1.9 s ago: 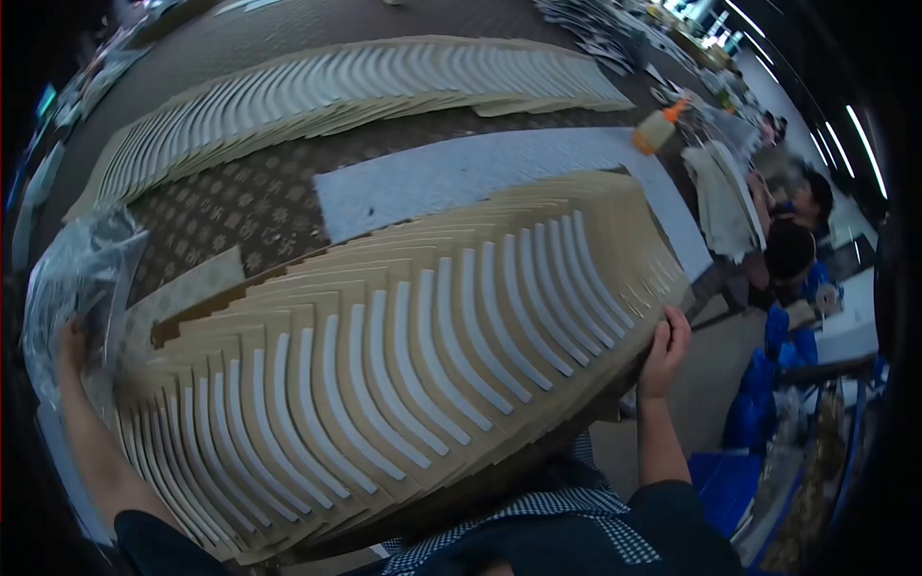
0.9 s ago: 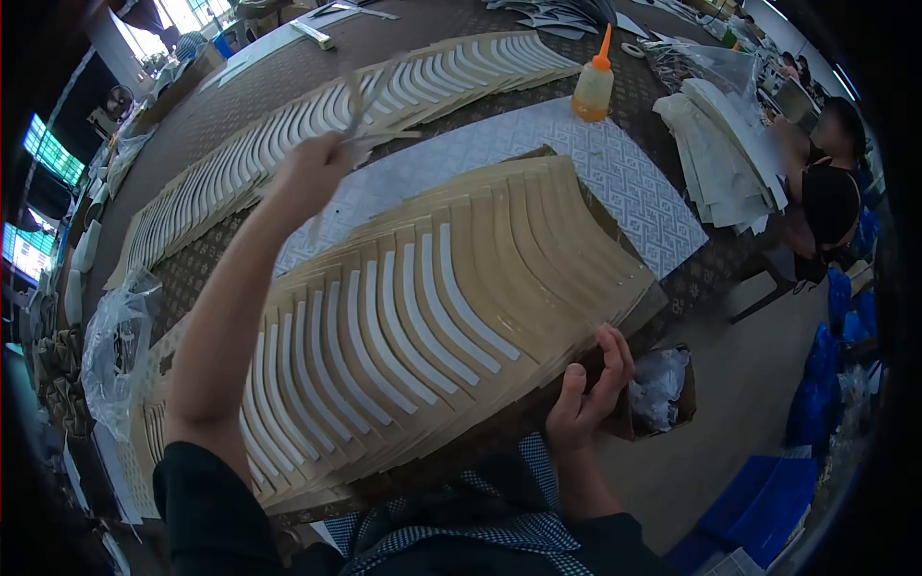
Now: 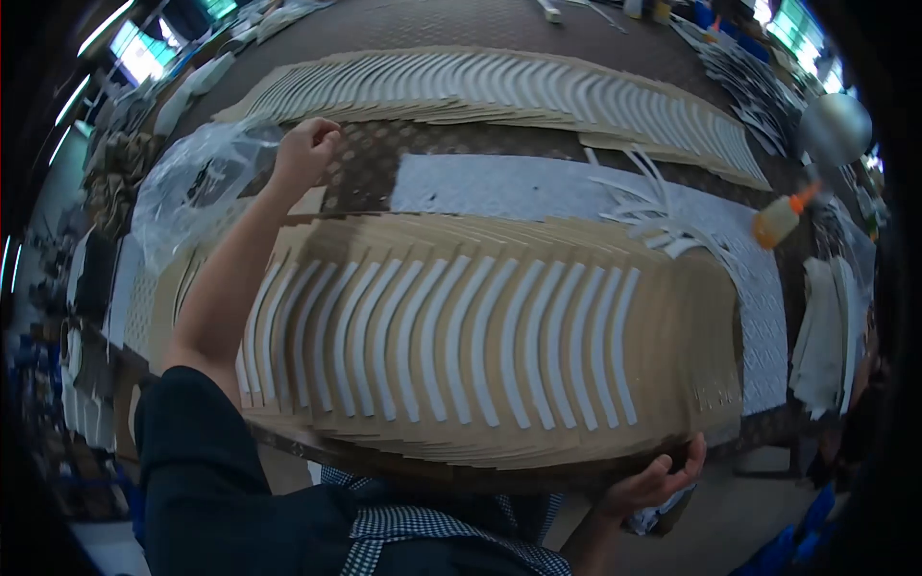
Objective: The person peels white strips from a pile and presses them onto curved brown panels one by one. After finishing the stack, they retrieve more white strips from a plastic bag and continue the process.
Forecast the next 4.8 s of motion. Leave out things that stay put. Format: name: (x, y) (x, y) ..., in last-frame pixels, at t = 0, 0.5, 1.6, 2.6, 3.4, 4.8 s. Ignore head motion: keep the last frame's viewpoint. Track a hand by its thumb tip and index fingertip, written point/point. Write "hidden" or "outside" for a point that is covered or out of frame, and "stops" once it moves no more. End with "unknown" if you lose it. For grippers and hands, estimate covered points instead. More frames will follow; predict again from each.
left hand: (335, 136)/(334, 130) (277, 318)/(290, 309) (629, 531)/(628, 526) (625, 525)/(638, 516) (619, 524)/(637, 517) (644, 512)/(655, 505)
right hand: (670, 461)/(700, 439) (666, 460)/(696, 439) (788, 313)/(772, 329) (784, 316)/(772, 326) (743, 343)/(747, 341) (784, 272)/(781, 279)

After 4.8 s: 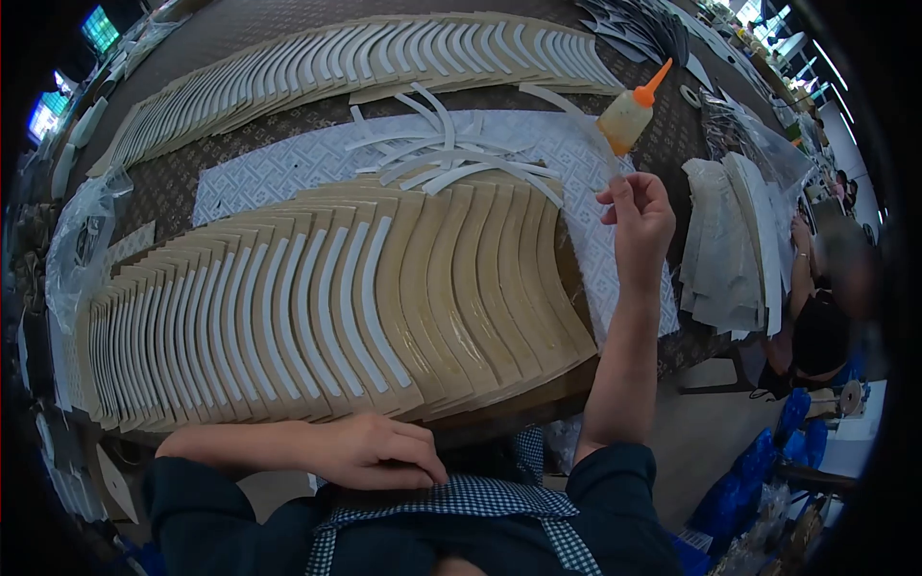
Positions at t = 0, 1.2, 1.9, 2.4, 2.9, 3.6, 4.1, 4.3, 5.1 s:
white curved strip: (586, 125) (358, 317) (377, 283) (382, 286) (380, 299) (384, 303) (390, 294) stops
left hand: (424, 488)/(443, 479) (359, 231)/(371, 228) (406, 206)/(404, 203) (409, 210)/(405, 203) (404, 227)/(402, 212) (387, 265)/(384, 254) (402, 212)/(397, 196) (440, 192)/(426, 176) (443, 271)/(435, 262)
right hand: (617, 175)/(616, 184) (429, 397)/(420, 383) (399, 363)/(399, 339) (408, 369)/(416, 352) (432, 378)/(420, 362) (440, 379)/(427, 366) (423, 409)/(438, 391) (440, 402)/(457, 387) (478, 318)/(491, 284)

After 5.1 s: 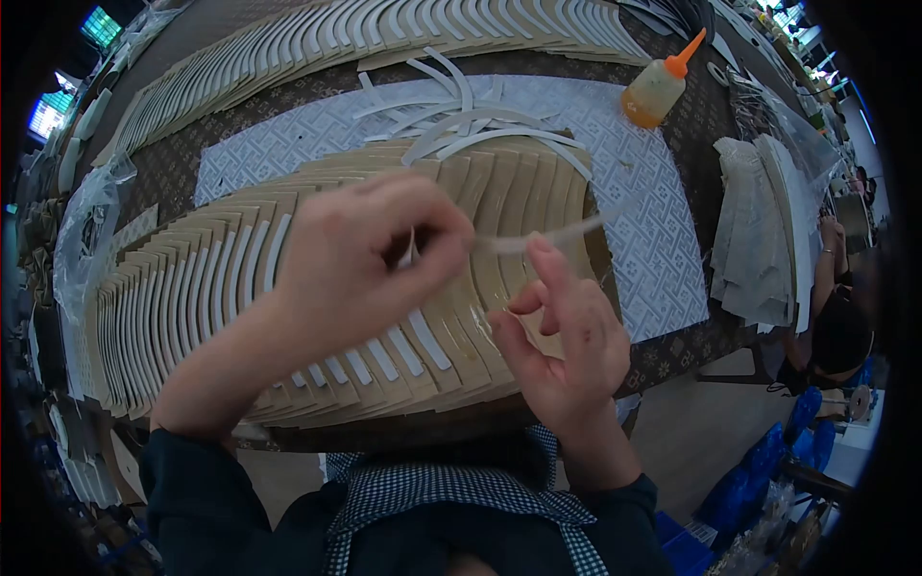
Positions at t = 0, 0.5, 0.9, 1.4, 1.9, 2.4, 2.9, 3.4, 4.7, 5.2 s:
white curved strip: (536, 240) (450, 261) (432, 271) (434, 267) (434, 266) (437, 266) (435, 270) (436, 276) (437, 268) (437, 268)
left hand: (459, 249)/(449, 239) (416, 167)/(433, 168) (423, 163)/(435, 168) (453, 160)/(447, 160) (450, 172)/(445, 168) (452, 172)/(445, 169) (449, 182)/(446, 170) (431, 238)/(433, 220) (445, 138)/(445, 133) (486, 286)/(484, 273)
right hand: (499, 304)/(515, 266) (447, 357)/(449, 345) (442, 359)/(443, 345) (441, 348)/(449, 326) (442, 339)/(444, 317) (454, 342)/(459, 321) (467, 357)/(459, 329) (467, 356)/(459, 334) (506, 363)/(513, 343) (511, 306)/(527, 263)

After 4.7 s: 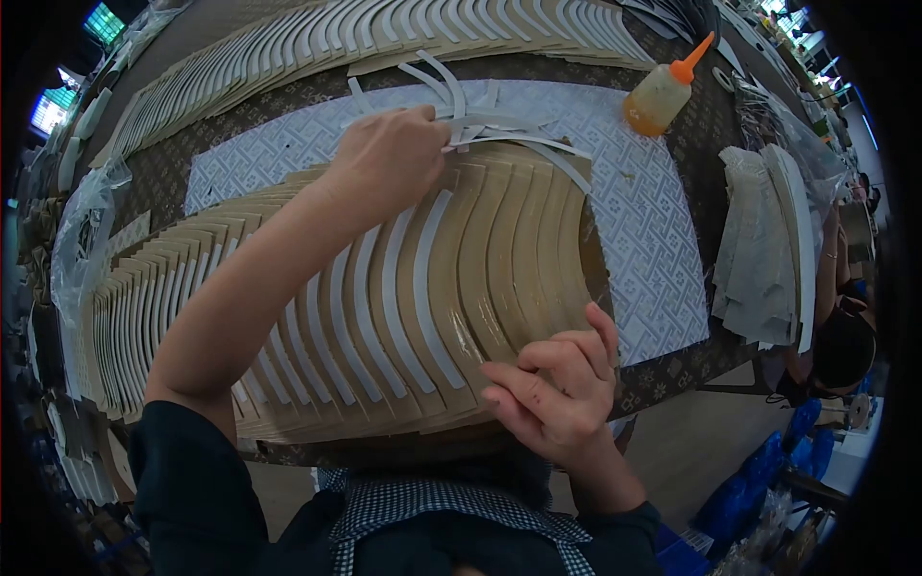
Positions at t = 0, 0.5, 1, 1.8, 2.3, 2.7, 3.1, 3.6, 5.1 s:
white curved strip: hidden (568, 299) (463, 293) (449, 275) (448, 278) (448, 280) (449, 296) (450, 299) (454, 286)
left hand: (433, 149)/(434, 143) (466, 318)/(464, 304) (456, 165)/(472, 168) (476, 172)/(471, 169) (465, 186)/(457, 180) (465, 186)/(460, 177) (453, 234)/(450, 219) (445, 272)/(437, 253) (510, 198)/(503, 210)
right hand: (490, 391)/(498, 371) (495, 335)/(511, 294) (454, 390)/(459, 383) (458, 367)/(468, 350) (452, 368)/(459, 346) (467, 375)/(474, 355) (480, 378)/(478, 361) (488, 377)/(481, 362) (509, 371)/(519, 356)

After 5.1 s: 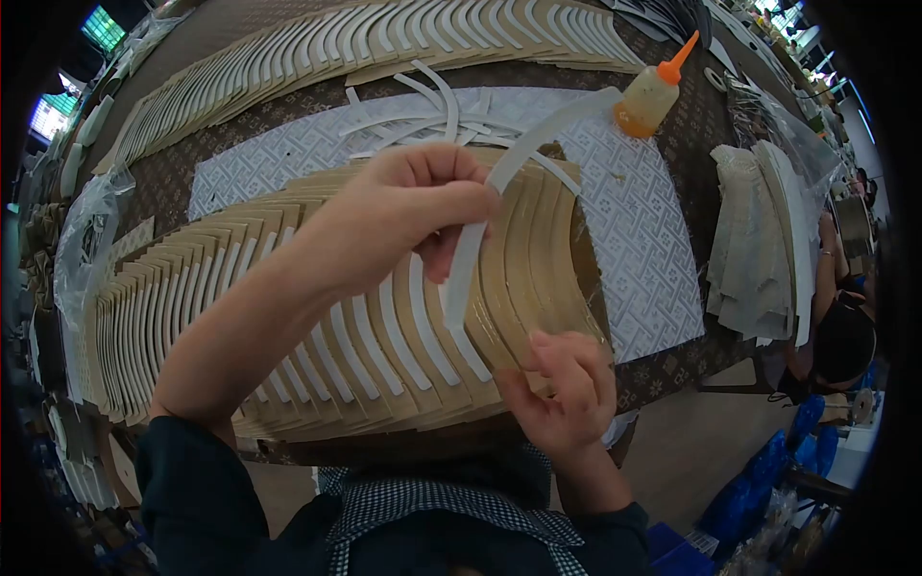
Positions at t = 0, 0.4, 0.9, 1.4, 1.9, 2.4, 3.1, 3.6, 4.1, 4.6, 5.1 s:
white curved strip: (497, 180) (497, 261) (554, 348) (487, 308) (465, 297) (475, 276) (478, 277) (476, 285) (474, 288) (475, 285) (479, 271)
left hand: (496, 197)/(490, 209) (510, 243)/(532, 232) (509, 343)/(561, 288) (455, 204)/(465, 192) (462, 166)/(464, 173) (486, 185)/(479, 181) (486, 184)/(474, 177) (478, 227)/(474, 213) (464, 253)/(463, 245) (471, 244)/(467, 235) (468, 168)/(460, 158)
right hand: (500, 365)/(509, 349) (477, 391)/(501, 341) (630, 388)/(582, 323) (586, 387)/(562, 355) (537, 377)/(523, 340) (483, 355)/(496, 328) (503, 356)/(515, 335) (501, 363)/(502, 344) (506, 366)/(502, 345) (502, 379)/(507, 355) (507, 373)/(517, 359)

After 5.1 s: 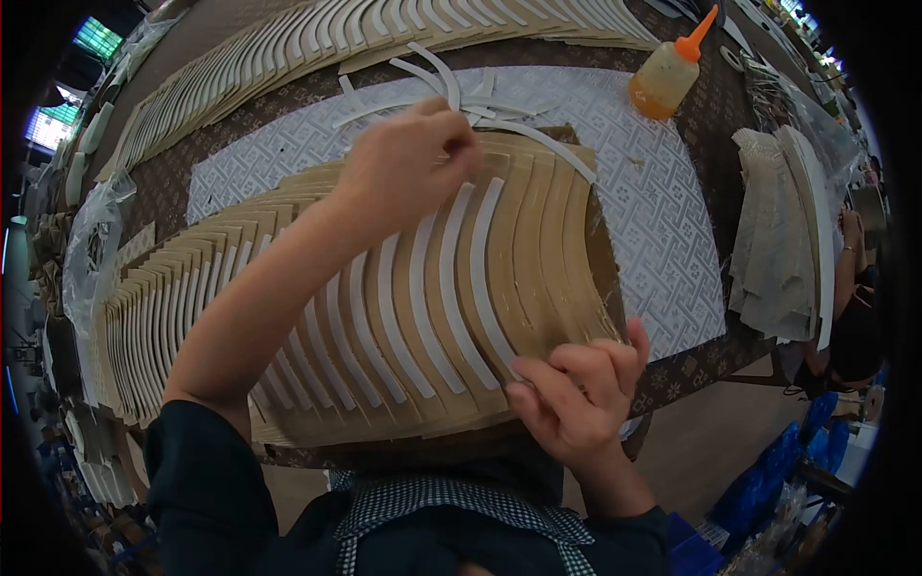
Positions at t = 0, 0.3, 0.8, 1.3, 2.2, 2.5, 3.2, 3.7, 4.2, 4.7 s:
white curved strip: hidden (450, 84) (590, 312) (532, 326) (509, 272) (509, 272) (505, 272) (504, 273) (506, 278) (507, 281)
left hand: (469, 157)/(460, 147) (463, 121)/(428, 117) (488, 282)/(472, 274) (484, 197)/(484, 195) (509, 153)/(500, 155) (516, 162)/(504, 164) (521, 173)/(508, 165) (512, 200)/(508, 189) (502, 238)/(495, 227) (501, 241)/(492, 234)
right hand: (514, 384)/(525, 368) (532, 386)/(539, 369) (623, 367)/(624, 302) (563, 364)/(566, 356) (522, 346)/(547, 327) (517, 347)/(545, 325) (515, 341)/(539, 319) (531, 354)/(537, 336) (538, 356)/(537, 339) (538, 359)/(535, 340)

